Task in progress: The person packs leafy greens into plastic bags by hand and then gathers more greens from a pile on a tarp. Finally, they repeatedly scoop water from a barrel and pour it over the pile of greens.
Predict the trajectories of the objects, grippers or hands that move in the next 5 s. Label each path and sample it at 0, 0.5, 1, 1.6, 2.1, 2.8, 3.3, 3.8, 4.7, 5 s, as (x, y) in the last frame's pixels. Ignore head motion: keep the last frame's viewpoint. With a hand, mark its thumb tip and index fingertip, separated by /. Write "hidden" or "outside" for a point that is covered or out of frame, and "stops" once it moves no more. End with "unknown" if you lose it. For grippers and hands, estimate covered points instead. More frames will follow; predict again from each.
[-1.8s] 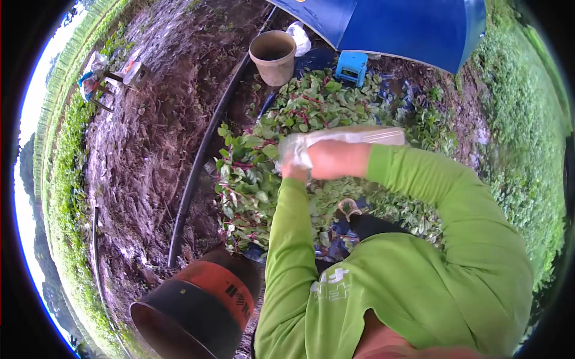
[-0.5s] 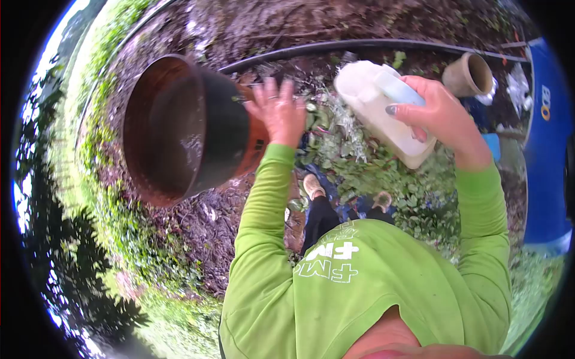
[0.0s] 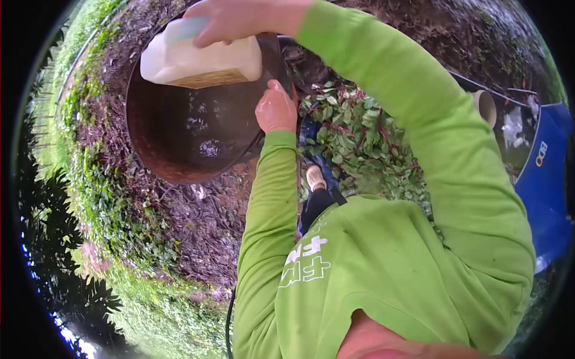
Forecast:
white plastic jug with pale blue handle: (202, 56) (250, 76) (230, 115) (198, 94) (441, 101) (522, 136) (525, 123) (527, 109) (212, 61) (220, 69)
left hand: (284, 90)/(278, 92) (289, 100)/(285, 89) (285, 92)/(279, 81) (304, 106)/(294, 96) (400, 156)/(393, 140) (525, 122)/(520, 128) unknown
right hand: (197, 50)/(189, 34) (239, 116)/(234, 109) (239, 120)/(228, 115) (194, 110)/(193, 100) (497, 159)/(486, 127) (534, 138)/(533, 141) unknown

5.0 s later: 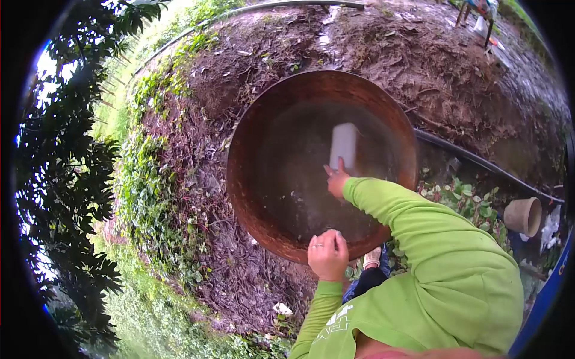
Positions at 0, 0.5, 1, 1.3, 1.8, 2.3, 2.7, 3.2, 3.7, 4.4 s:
white plastic jug with pale blue handle: (342, 150) (330, 189) (325, 198) (312, 193) (522, 253) (545, 262) hidden hidden hidden (523, 185)
left hand: (337, 235)/(335, 233) (339, 235)/(337, 234) (337, 236)/(334, 235) (336, 237)/(330, 233) (389, 260)/(364, 248) (532, 260)/(535, 256) unknown
right hand: (340, 193)/(335, 189) (341, 194)/(333, 190) (335, 211)/(334, 204) (314, 205)/(319, 195) (517, 297)/(505, 269) unknown

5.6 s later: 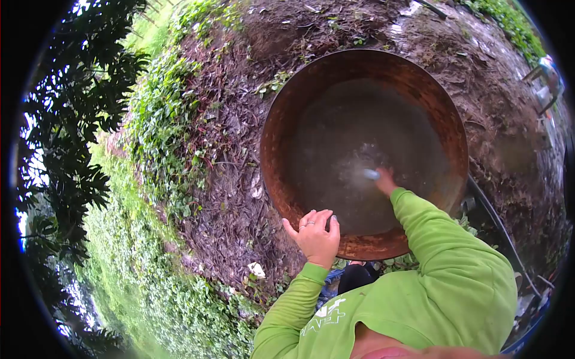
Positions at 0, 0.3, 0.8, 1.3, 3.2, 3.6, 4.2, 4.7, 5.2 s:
white plastic jug with pale blue handle: (370, 174) (353, 173) (370, 170) (517, 312) hidden (544, 272) (399, 150) (359, 187) (332, 179)
left hand: (334, 219)/(331, 214) (332, 219)/(330, 214) (347, 224)/(329, 210) (471, 316)/(482, 298) (402, 290)/(399, 283) (349, 239)/(342, 227) (365, 239)/(358, 227) stops
right hand: (373, 181)/(371, 173) (356, 192)/(354, 185) (360, 199)/(366, 175) unknown

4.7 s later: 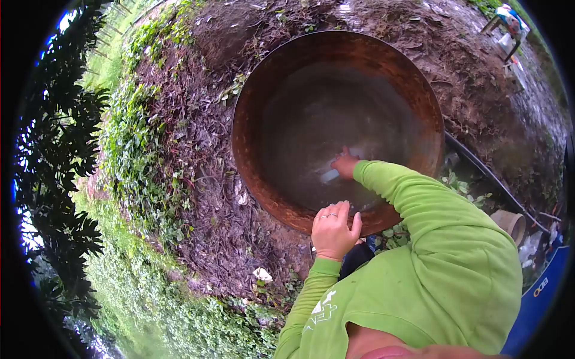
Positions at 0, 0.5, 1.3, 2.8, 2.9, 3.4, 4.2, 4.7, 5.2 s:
white plastic jug with pale blue handle: (340, 168) (311, 166) (531, 255) hidden (514, 302) (439, 317) (426, 328) (451, 308) (483, 279)
left hand: (357, 215)/(347, 204) (358, 216)/(350, 205) (502, 265)/(508, 246) unknown
right hand: (345, 173)/(336, 168) (320, 180)/(321, 168) (549, 266)/(549, 255) unknown

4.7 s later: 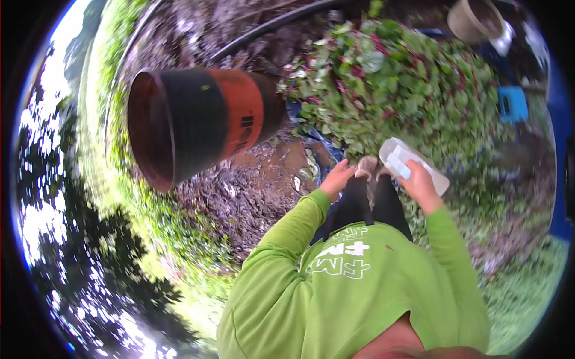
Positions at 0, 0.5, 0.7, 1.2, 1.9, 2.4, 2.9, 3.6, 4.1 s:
white plastic jug with pale blue handle: (413, 167) (128, 158) (137, 152) (189, 127) (138, 162) (177, 165) (387, 161) (400, 179) (508, 187)
left hand: (349, 167)/(342, 161) (170, 169)/(173, 173) (169, 171)/(170, 175) (167, 176)/(167, 180) (169, 175)/(169, 178) (170, 173)/(172, 177) (169, 170)/(173, 170) (169, 171)/(172, 170) (174, 169)/(175, 163)
right hand: (400, 179)/(406, 167) (149, 160)/(140, 156) (147, 145)/(140, 141) (195, 134)/(195, 133) (131, 153)/(130, 147) (172, 166)/(166, 148) (370, 179)/(371, 174) (392, 192)/(396, 182) (478, 139)/(482, 138)

